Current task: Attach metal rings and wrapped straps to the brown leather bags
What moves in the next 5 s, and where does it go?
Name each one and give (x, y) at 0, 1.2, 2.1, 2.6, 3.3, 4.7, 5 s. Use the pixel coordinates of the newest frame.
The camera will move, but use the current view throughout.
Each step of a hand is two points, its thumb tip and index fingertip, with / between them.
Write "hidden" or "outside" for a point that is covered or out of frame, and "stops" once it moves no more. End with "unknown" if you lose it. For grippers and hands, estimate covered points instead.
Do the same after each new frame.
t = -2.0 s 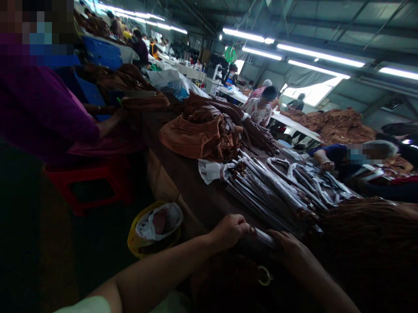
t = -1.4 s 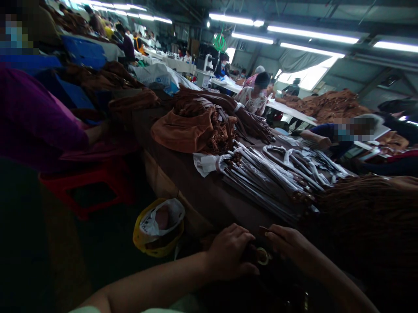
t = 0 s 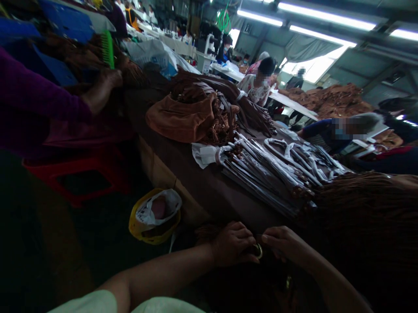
brown fringed leather bag with metal rings: (248, 283) (243, 290) (247, 299) (246, 294) (240, 294) (243, 306) (239, 301)
white-wrapped leather strap: (291, 252) (294, 266) (330, 277) (294, 274) (277, 279) (288, 300) (267, 277)
left hand: (261, 268)/(255, 244) (260, 278)/(255, 255) (268, 280)/(254, 261) (267, 274)/(254, 253) (259, 261)/(254, 251) (268, 250)/(267, 259) (259, 242)/(257, 248)
right hand: (260, 235)/(268, 248) (263, 255)/(272, 270) (266, 259)/(270, 274) (261, 259)/(268, 275) (258, 255)/(262, 272) (276, 261)/(268, 277) (263, 257)/(264, 270)

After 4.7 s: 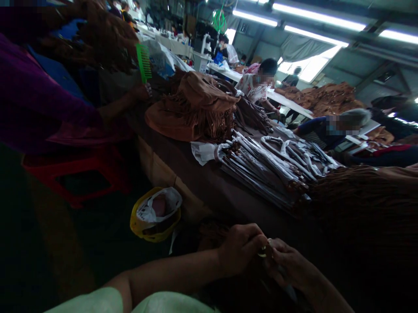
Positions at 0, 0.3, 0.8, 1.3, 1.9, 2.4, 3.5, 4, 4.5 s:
brown fringed leather bag with metal rings: (243, 287) (240, 285) (238, 285) (235, 285) (237, 285) (247, 296) (243, 297) stops
white-wrapped leather strap: (284, 280) (265, 263) (261, 251) (260, 248) (276, 293) (307, 280) hidden (280, 284) (285, 296)
left hand: (266, 236)/(265, 246) (258, 231)/(255, 238) (257, 228)/(255, 236) (254, 227)/(253, 235) (254, 224)/(253, 237) (274, 279)/(260, 254) (261, 268)/(254, 258) (262, 266)/(252, 256) (265, 263)/(255, 249)
right hand: (273, 246)/(267, 263) (262, 245)/(262, 257) (259, 247)/(258, 257) (253, 244)/(254, 259) (253, 244)/(257, 261) (267, 249)/(273, 258) (268, 254)/(261, 258) (261, 259)/(262, 270) (258, 252)/(260, 265)

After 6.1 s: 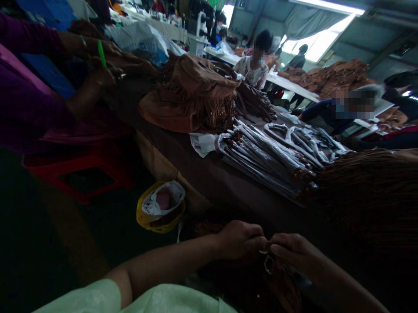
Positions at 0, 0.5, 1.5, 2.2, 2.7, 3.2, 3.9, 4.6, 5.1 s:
brown fringed leather bag with metal rings: (250, 280) (248, 278) (247, 281) (241, 286) (257, 299) (254, 296) (254, 294) (261, 300) (262, 297)
white-wrapped leather strap: (302, 280) (282, 266) (288, 288) (272, 266) outside (310, 304) outside outside outside
left hand: (266, 240)/(264, 246) (265, 231)/(258, 234) (265, 237)/(259, 241) (262, 236)/(260, 241) (279, 275)/(269, 268) (274, 276)/(260, 259) (270, 278)/(256, 259) (275, 281)/(268, 259) (282, 292)/(275, 259)
right hand: (268, 245)/(277, 258) (264, 244)/(264, 254) (257, 250)/(264, 269) (258, 252)/(263, 266) (278, 257)/(291, 276) (271, 249)/(280, 264) (268, 263)/(279, 280) (277, 266)/(287, 282) (275, 243)/(277, 260)

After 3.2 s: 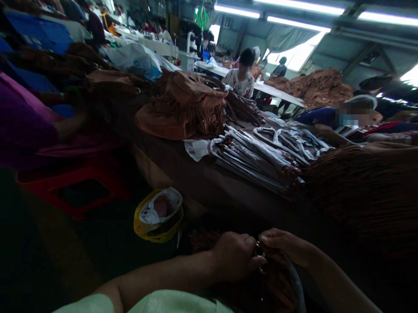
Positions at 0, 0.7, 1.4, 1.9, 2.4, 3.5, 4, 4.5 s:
brown fringed leather bag with metal rings: (250, 285) (250, 284) (255, 287) (255, 283) (264, 295) (277, 287) (240, 267) (263, 284)
white-wrapped leather strap: (297, 283) (310, 293) (317, 302) (316, 308) (275, 257) (297, 242) (277, 224) (341, 212)
left hand: (266, 264)/(253, 250) (263, 267)/(250, 252) (267, 268)/(261, 250) (273, 276)/(266, 248) (255, 256)/(250, 243) (288, 249)/(291, 216) (278, 229)/(266, 225) (347, 220)/(314, 210)
right hand: (262, 238)/(271, 252) (259, 252)/(271, 267) (267, 254)/(279, 269) (264, 232)/(268, 249) (287, 270)/(279, 241) (317, 273)/(307, 255) (272, 252)/(268, 244) (320, 303)/(335, 284)

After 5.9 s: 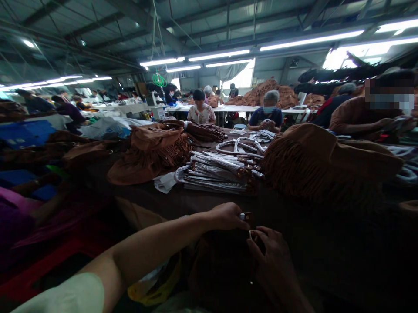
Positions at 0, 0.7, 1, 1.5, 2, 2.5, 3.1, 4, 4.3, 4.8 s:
brown fringed leather bag with metal rings: (229, 270) (231, 273) (230, 274) (230, 277) (229, 279) (228, 279) (228, 279) (228, 282) (228, 283) (228, 278)
white-wrapped leather strap: (219, 217) (227, 227) (227, 227) (227, 229) (216, 229) (213, 230) (213, 230) (207, 231) (207, 230) (199, 233)
left hand: (250, 229)/(238, 227) (257, 241)/(248, 238) (256, 238)/(248, 237) (263, 232)/(252, 236) (261, 233)/(250, 235) (259, 237)/(251, 239) (258, 225)/(248, 238) (255, 240)/(250, 240) (255, 242)/(249, 239) (257, 236)/(252, 239)

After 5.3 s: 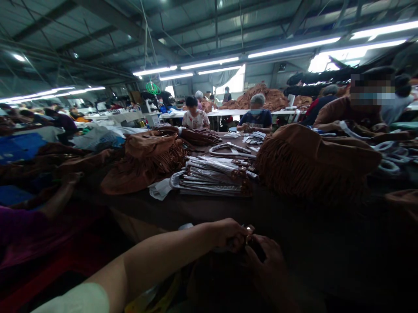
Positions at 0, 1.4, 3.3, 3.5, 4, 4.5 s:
white-wrapped leather strap: (206, 229) (220, 231) (217, 230) (217, 232) (212, 237) hidden
left hand: (254, 234)/(246, 239) (249, 248)/(240, 244) (236, 249)/(232, 243) (234, 252)/(230, 249) (231, 258)/(228, 256) unknown
right hand: (248, 247)/(250, 238) (244, 253)/(246, 244) (238, 262)/(236, 255) (237, 263)/(235, 256) (234, 270)/(233, 258) (231, 269)/(237, 271)

